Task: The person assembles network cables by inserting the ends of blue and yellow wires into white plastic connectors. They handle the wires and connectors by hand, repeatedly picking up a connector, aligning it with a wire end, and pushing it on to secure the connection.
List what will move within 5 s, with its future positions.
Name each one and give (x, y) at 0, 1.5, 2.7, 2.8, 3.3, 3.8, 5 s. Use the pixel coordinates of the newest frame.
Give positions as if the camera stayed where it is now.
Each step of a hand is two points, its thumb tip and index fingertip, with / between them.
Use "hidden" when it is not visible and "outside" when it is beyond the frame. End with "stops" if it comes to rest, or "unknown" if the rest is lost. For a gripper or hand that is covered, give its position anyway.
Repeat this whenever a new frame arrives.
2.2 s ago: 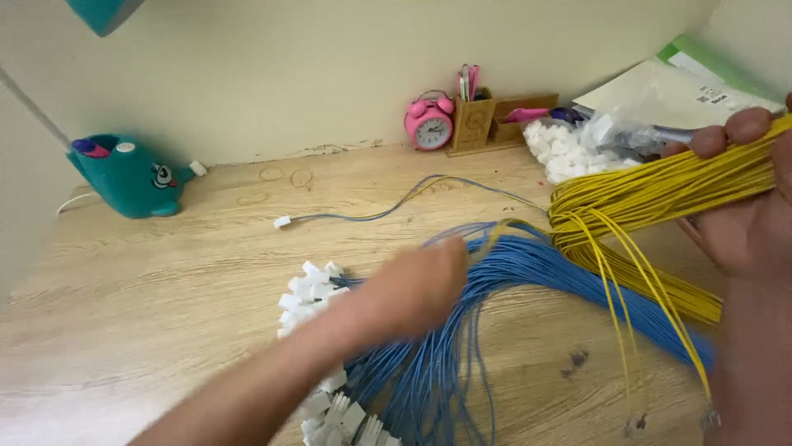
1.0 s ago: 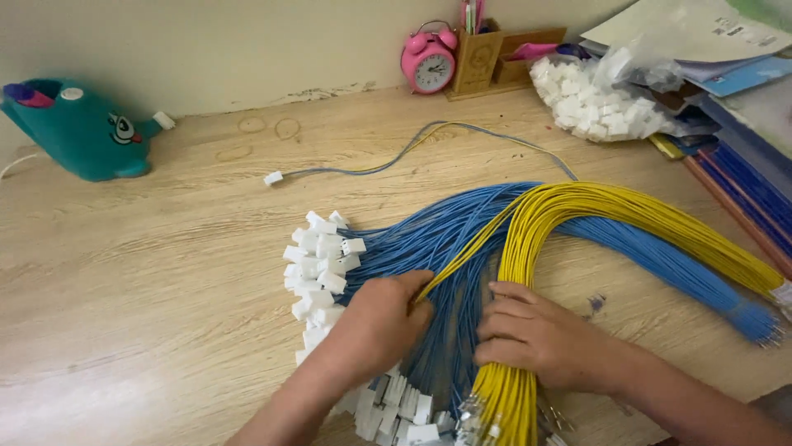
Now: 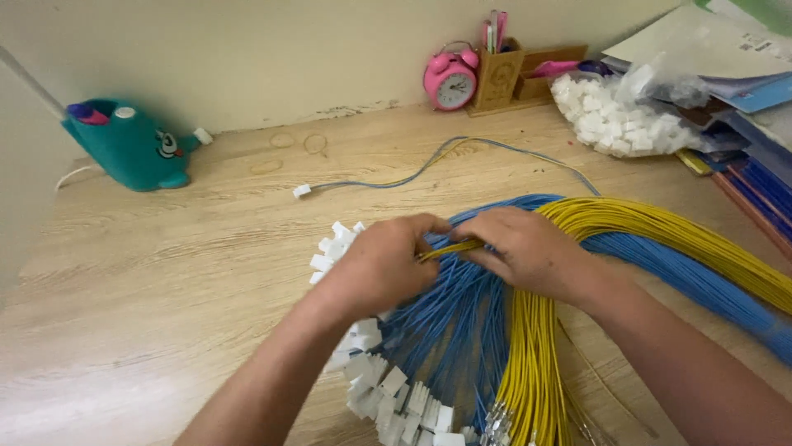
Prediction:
small bunch of yellow wires: (455, 248) (406, 170) (403, 170) (404, 167) (403, 171) (404, 171) (409, 158)
white connector on a blue wire: hidden hidden hidden hidden hidden (353, 219) (359, 186)
left hand: (430, 265)/(448, 232) (332, 189)/(336, 189) (381, 179)/(384, 176) (377, 178)/(382, 176) (352, 196)/(354, 183) (351, 216)/(354, 211) (359, 190)/(365, 178)
right hand: (463, 253)/(455, 236) (398, 175)/(403, 182) (397, 171)/(400, 179) (397, 172)/(398, 178) (397, 181)/(399, 183) (402, 176)/(404, 187) (405, 158)/(406, 172)

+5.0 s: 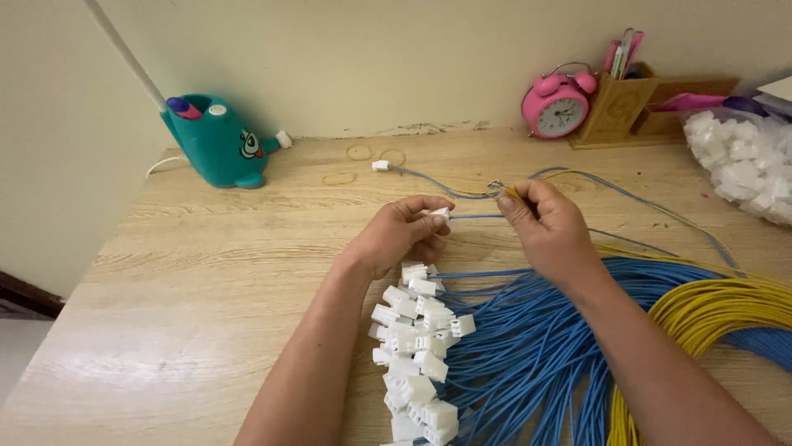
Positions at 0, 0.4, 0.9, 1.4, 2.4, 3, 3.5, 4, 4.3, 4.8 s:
small bunch of yellow wires: (510, 193) (502, 199) (517, 191) (522, 187) (492, 217) stops
white connector on a blue wire: (441, 216) (443, 209) (440, 214) (437, 215) (450, 221) (452, 221) (458, 223) stops
left hand: (440, 220)/(449, 207) (435, 205)/(445, 198) (431, 207)/(442, 204) (430, 200)/(445, 205) (447, 199)/(461, 214) (448, 200)/(462, 216) (456, 204)/(468, 215) (453, 207)/(469, 212) (458, 216)/(467, 215) (456, 214)/(464, 217)
right hand: (505, 194)/(502, 209) (495, 200)/(497, 214) (509, 186)/(511, 194) (515, 186)/(515, 195) (483, 223)/(485, 234) (482, 228)/(488, 232) (482, 233)/(492, 233) (485, 231)/(495, 233) (485, 233)/(492, 233) (483, 228)/(488, 239)

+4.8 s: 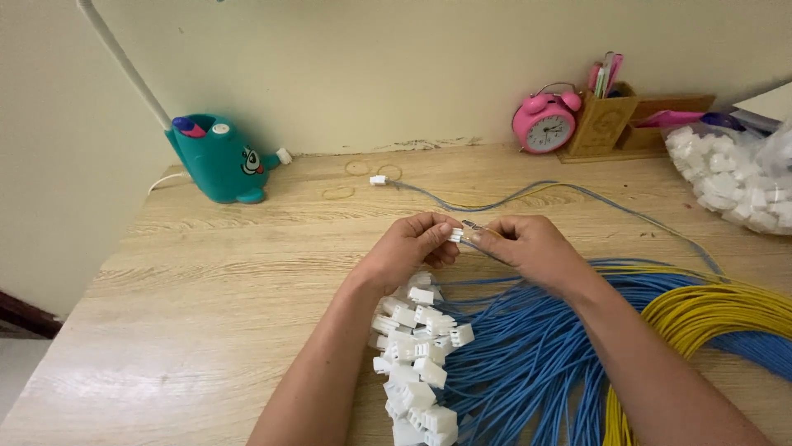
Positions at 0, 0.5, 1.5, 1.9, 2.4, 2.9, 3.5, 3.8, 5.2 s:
small bunch of yellow wires: (486, 230) (491, 229) (490, 231) (483, 229) (487, 220) (511, 224) (505, 223) (507, 224) (480, 224)
left hand: (450, 225)/(457, 227) (453, 224)/(460, 224) (460, 227)/(465, 225) (447, 226)/(453, 221) (446, 225)/(452, 217) (443, 218)/(447, 214) (440, 242)/(446, 222) (430, 237)/(437, 220) (460, 239)/(464, 225)
right hand: (476, 237)/(481, 248) (475, 233)/(488, 248) (473, 239)/(476, 250) (474, 241)/(480, 245) (477, 228)/(478, 242) (494, 240)/(504, 243) (498, 232)/(501, 229) (500, 231)/(500, 226) (484, 231)/(485, 245)

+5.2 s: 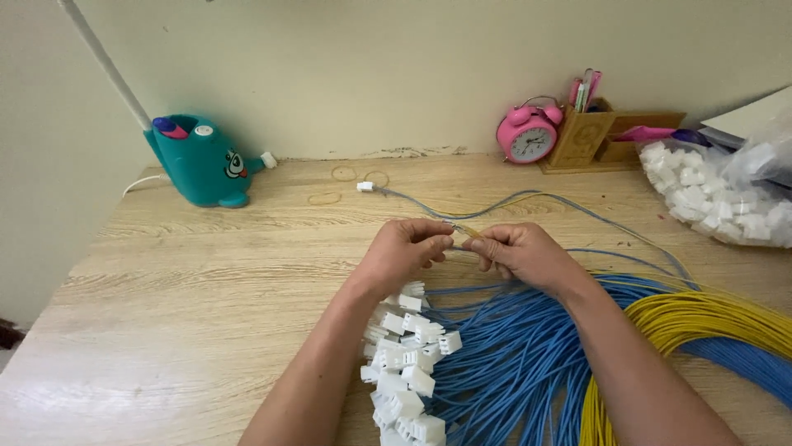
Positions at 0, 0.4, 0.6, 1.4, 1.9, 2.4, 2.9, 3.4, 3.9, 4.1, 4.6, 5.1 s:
small bunch of yellow wires: (468, 232) (464, 239) (463, 239) (475, 225) (475, 226) (474, 226) (480, 219) stops
left hand: (449, 247)/(452, 233) (457, 246)/(458, 231) (456, 246)/(456, 238) (448, 229)/(451, 230) (448, 236)/(451, 226) (444, 230)/(445, 229) (435, 247)/(432, 239) (418, 278)/(414, 279) (420, 283)/(423, 281) (420, 287)/(426, 282) (420, 268)/(426, 263) (418, 275)/(430, 278)
right hand: (472, 239)/(472, 253) (468, 248)/(471, 264) (467, 247)/(470, 265) (476, 233)/(475, 240) (474, 236)/(478, 249) (471, 235)/(475, 243) (480, 228)/(480, 238) stops

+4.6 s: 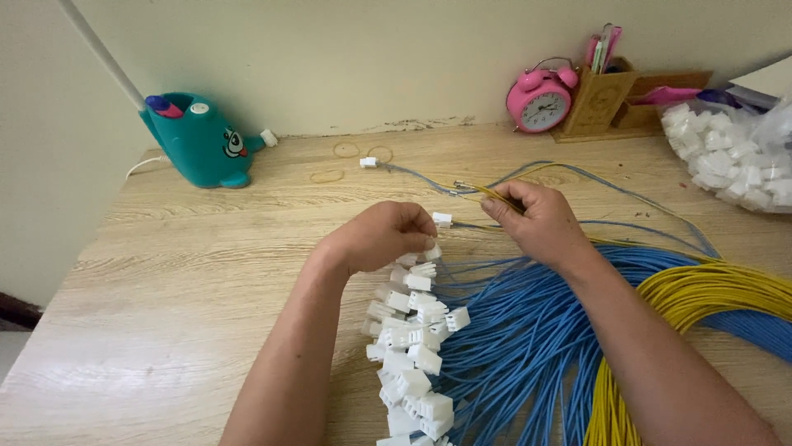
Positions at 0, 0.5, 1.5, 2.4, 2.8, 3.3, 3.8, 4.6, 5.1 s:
small bunch of yellow wires: (489, 192) (490, 191) (489, 191) (547, 151) (563, 146) (596, 120) (512, 179) (481, 197) (485, 198)
white connector on a blue wire: (432, 251) (426, 260) (435, 239) hidden hidden hidden hidden (434, 223) (427, 220)
left hand: (427, 244)/(433, 238) (425, 251)/(437, 254) (453, 245)/(453, 243) (433, 261)/(429, 255) (439, 268)/(440, 258) (471, 321)/(456, 304) (405, 255)/(409, 242) (429, 210)/(437, 209) (420, 221)/(429, 206)
right hand: (488, 198)/(488, 208) (486, 197)/(487, 207) (487, 198)/(487, 206) (534, 158)/(533, 175) (550, 151)/(544, 165) (579, 126)/(574, 139) (502, 181)/(509, 203) (478, 198)/(479, 217) (479, 199)/(484, 219)

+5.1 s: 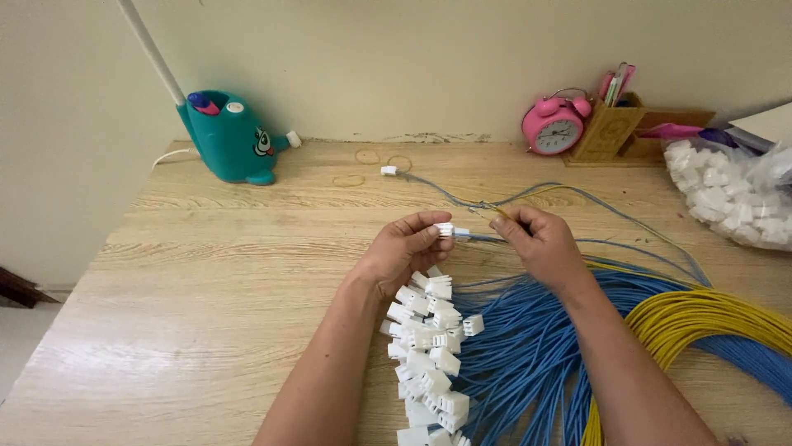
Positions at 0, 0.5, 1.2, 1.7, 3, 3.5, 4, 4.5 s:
small bunch of yellow wires: (501, 214) (491, 228) (491, 233) (490, 236) (495, 234) (494, 232) stops
right hand: (496, 215)/(499, 234) (490, 236)/(493, 247) (490, 242)/(492, 252) (488, 247)/(490, 252) (485, 245)/(497, 254) (485, 243)/(496, 252) (485, 239)/(497, 249) (486, 234)/(496, 246)

